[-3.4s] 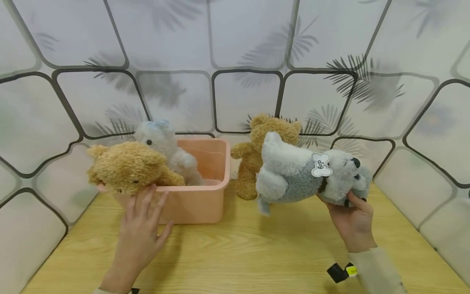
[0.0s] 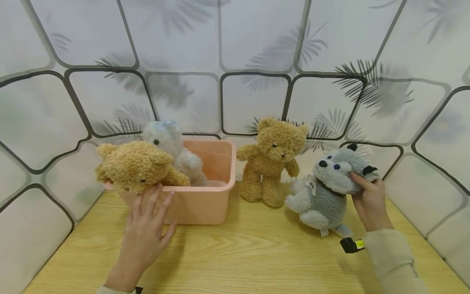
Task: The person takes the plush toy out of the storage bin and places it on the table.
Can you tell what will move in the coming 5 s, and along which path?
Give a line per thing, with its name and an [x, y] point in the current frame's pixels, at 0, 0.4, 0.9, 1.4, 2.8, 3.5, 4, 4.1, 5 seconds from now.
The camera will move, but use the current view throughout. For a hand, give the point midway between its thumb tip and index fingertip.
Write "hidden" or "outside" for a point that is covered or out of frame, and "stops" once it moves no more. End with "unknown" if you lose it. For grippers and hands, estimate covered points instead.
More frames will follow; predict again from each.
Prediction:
grey and white plush husky: [330, 188] [331, 184] [327, 180] [319, 176] [308, 176] stops
right hand: [352, 163] [351, 161] [344, 160] [332, 155] [335, 143] [312, 136] [281, 145] [278, 147] [249, 163]

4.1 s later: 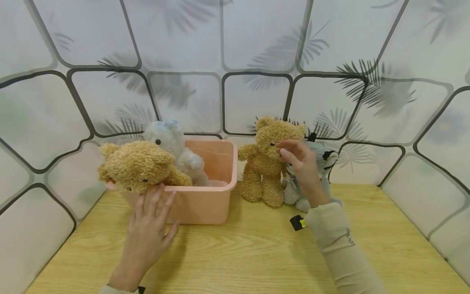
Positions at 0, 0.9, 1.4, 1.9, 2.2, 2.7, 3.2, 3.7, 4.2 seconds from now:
right hand: [279, 147] [250, 163] [230, 161] [214, 160] [200, 162] [179, 159] [163, 160] [153, 161] [146, 160]

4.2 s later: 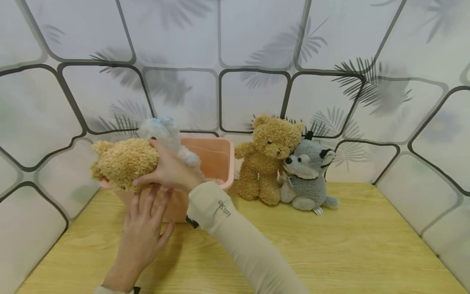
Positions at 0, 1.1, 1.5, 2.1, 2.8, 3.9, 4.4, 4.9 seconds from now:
brown teddy bear: [126, 163] [148, 157] [162, 155] [177, 154] [193, 153] [223, 151] [235, 150] [244, 154]
right hand: [141, 159] [167, 148] [182, 144] [199, 142] [233, 148] [271, 161] [280, 159] [291, 160]

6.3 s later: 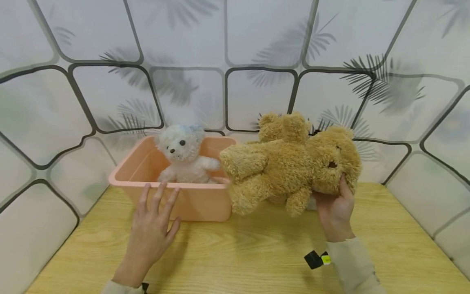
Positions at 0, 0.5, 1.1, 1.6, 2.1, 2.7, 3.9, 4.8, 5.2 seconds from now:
brown teddy bear: [295, 167] [316, 173] [341, 184] [347, 194] [347, 200] [342, 198] [340, 194] [339, 199] [338, 200]
right hand: [340, 162] [361, 166] [389, 173] [396, 178] [386, 178] [369, 174] [380, 172] [375, 181] [374, 182]

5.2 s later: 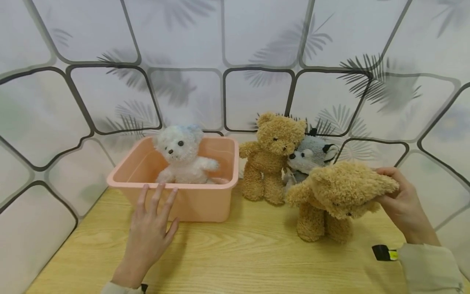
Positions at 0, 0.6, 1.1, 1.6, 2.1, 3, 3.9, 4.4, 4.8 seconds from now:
right hand: [371, 181] [383, 176] [395, 195] [356, 227] [304, 232] [257, 190] [233, 197] [235, 194] [230, 158]

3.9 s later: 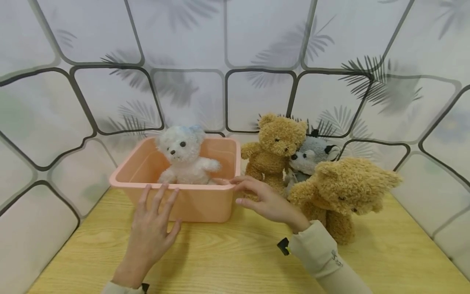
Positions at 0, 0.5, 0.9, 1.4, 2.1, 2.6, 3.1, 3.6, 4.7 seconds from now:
right hand: [235, 197] [237, 194] [232, 158] [216, 139] [217, 129] [209, 146] [204, 156] [204, 160] [207, 174]

